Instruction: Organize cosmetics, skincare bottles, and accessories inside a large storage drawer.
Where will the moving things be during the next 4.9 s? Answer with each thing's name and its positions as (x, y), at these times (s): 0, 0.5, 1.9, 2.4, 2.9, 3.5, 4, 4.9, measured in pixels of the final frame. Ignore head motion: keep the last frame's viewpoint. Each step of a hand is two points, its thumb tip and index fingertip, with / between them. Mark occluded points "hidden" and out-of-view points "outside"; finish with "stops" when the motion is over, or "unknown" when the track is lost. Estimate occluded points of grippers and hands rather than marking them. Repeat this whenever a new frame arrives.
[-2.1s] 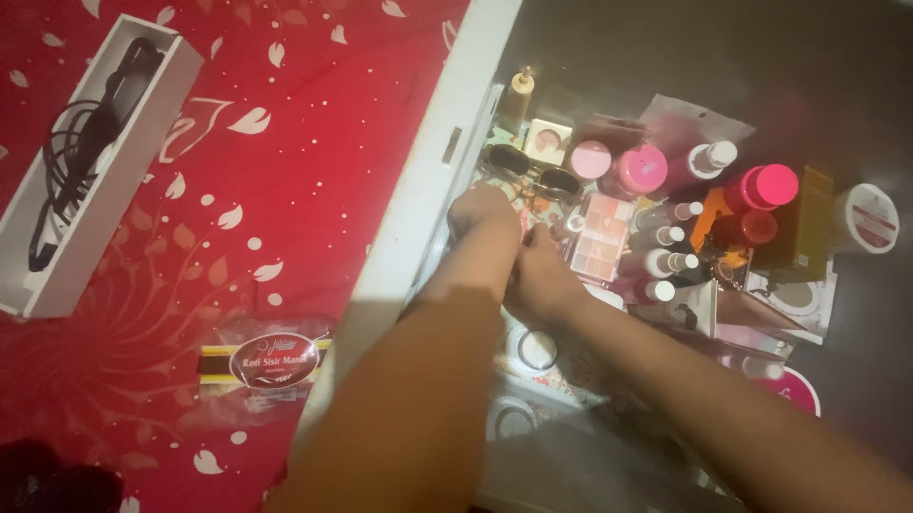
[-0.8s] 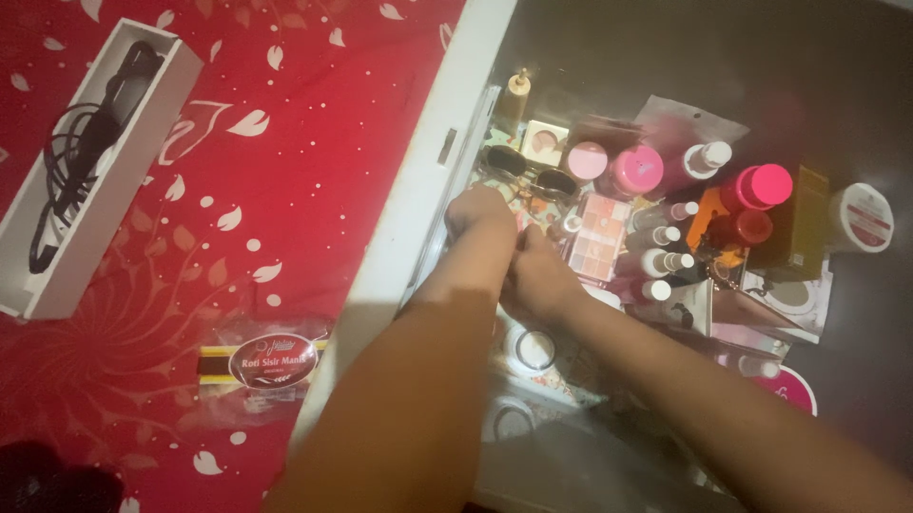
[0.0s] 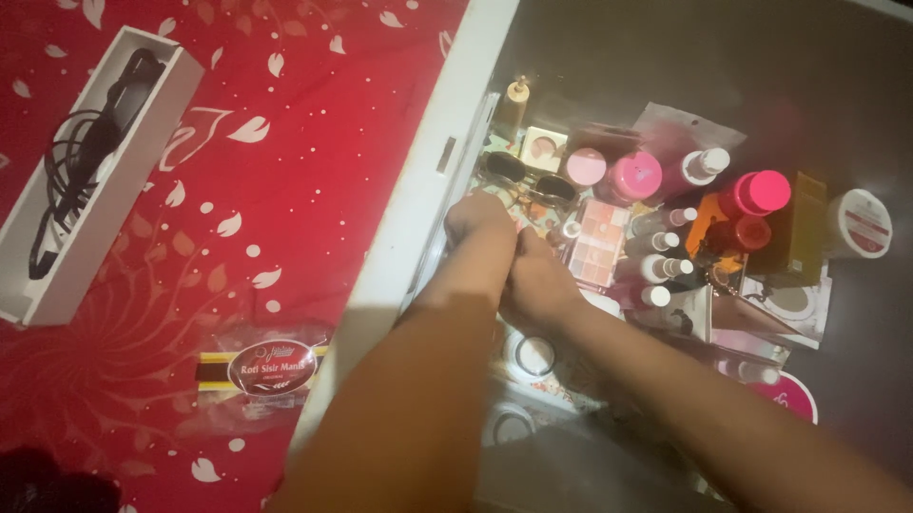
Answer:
left hand: (517, 224)/(482, 217) (498, 228)/(481, 219) (504, 233)/(481, 223) (497, 219)/(482, 219) (510, 227)/(485, 222) (508, 228)/(483, 220) (500, 228)/(486, 219) (510, 226)/(490, 214)

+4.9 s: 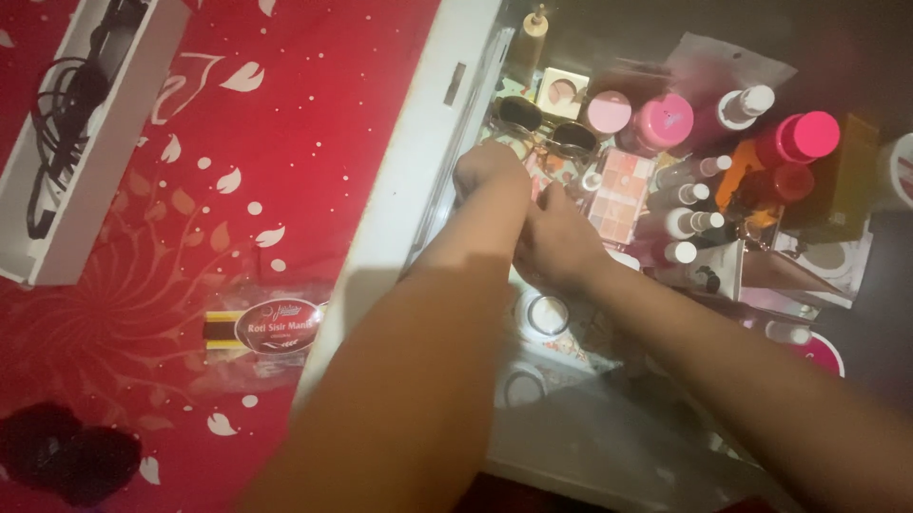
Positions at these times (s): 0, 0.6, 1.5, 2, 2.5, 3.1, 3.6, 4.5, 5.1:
left hand: (521, 180)/(500, 168) (509, 188)/(496, 174) (514, 194)/(495, 175) (507, 188)/(494, 174) (506, 199)/(493, 181) (503, 187)/(490, 173) (504, 181)/(488, 172) (508, 166)/(492, 173) (508, 191)/(492, 179)
right hand: (510, 237)/(511, 210) (510, 241)/(508, 213) (513, 237)/(511, 208) (519, 239)/(515, 218) (519, 238)/(513, 229) (515, 242)/(513, 225) (514, 244)/(509, 218) (511, 239)/(508, 219) (518, 245)/(515, 228)

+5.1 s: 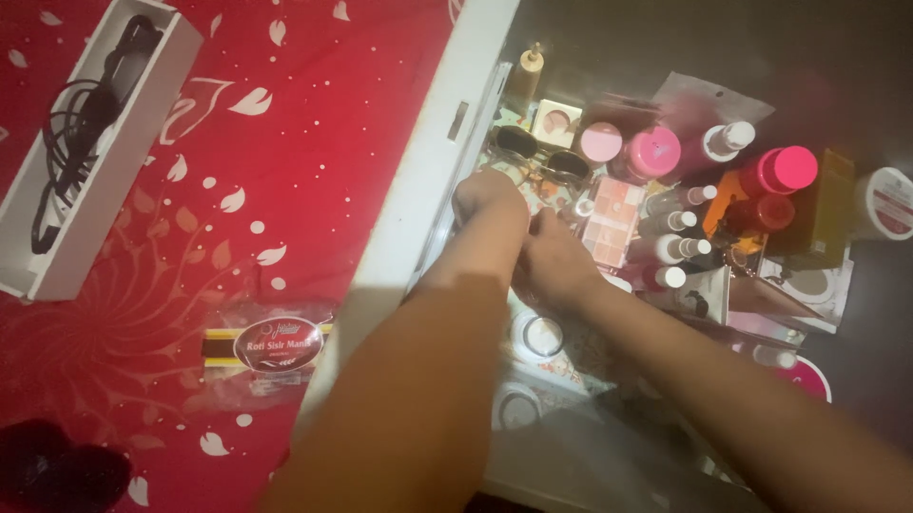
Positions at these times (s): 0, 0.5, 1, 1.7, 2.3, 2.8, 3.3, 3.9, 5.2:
left hand: (505, 214)/(490, 202) (503, 216)/(489, 202) (504, 215)/(493, 204) (518, 213)/(490, 196) (513, 201)/(501, 195) (521, 200)/(506, 200) (528, 204)/(509, 199) (521, 203)/(509, 200) (718, 303)/(727, 288)
right hand: (515, 267)/(512, 250) (508, 262)/(503, 243) (511, 264)/(507, 246) (509, 262)/(511, 239) (511, 251)/(507, 225) (503, 260)/(501, 245) (495, 257)/(496, 232) (499, 248)/(499, 229) (738, 319)/(738, 291)

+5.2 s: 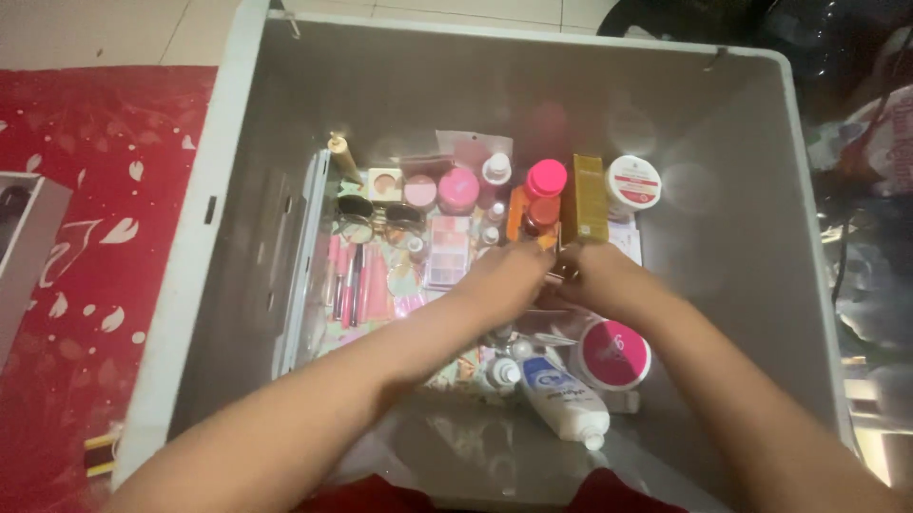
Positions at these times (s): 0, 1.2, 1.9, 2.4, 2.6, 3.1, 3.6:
left hand: (534, 282)/(541, 268) (535, 286)/(544, 271) (526, 245)/(529, 189) (533, 252)/(536, 193) (533, 252)/(543, 194) (536, 260)/(551, 199) (536, 256)/(551, 200)
right hand: (549, 290)/(552, 269) (548, 305)/(565, 293) (534, 249)/(549, 194) (537, 253)/(550, 197) (541, 254)/(557, 198) (543, 254)/(564, 202) (541, 255)/(564, 202)

